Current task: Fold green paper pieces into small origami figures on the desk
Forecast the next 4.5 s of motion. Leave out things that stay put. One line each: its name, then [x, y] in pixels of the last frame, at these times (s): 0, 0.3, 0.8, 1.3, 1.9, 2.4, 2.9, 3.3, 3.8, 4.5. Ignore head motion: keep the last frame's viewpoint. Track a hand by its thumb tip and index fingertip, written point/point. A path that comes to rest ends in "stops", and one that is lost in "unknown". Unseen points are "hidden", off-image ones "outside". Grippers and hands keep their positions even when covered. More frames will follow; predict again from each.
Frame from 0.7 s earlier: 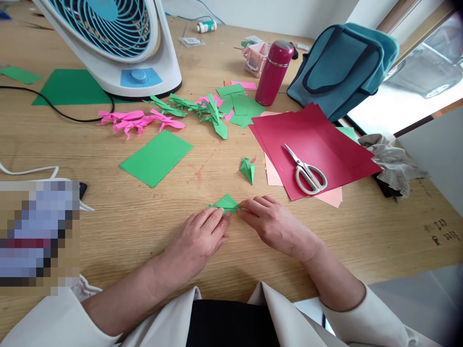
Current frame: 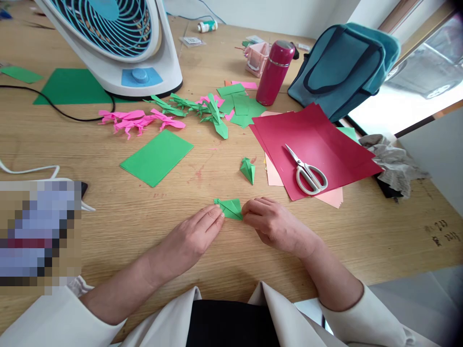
small folded green paper: [230, 208] [232, 204] [235, 199] [236, 202] [215, 205] [221, 214] [220, 212] stops
left hand: [210, 227]/[224, 218] [217, 226]/[228, 215] [218, 221]/[227, 205] [221, 219]/[229, 205] [211, 205]/[210, 201] [212, 209]/[224, 209] [213, 213]/[224, 211] [211, 211]/[220, 206] [211, 206]/[219, 206] [213, 216]/[216, 219]
right hand: [252, 217]/[250, 231] [244, 207]/[236, 199] [239, 204]/[240, 196] [241, 202]/[239, 195] [233, 219]/[218, 217] [230, 221]/[223, 222] [227, 222]/[221, 221] [228, 217]/[221, 213] [225, 212]/[218, 210] [225, 217]/[226, 221]

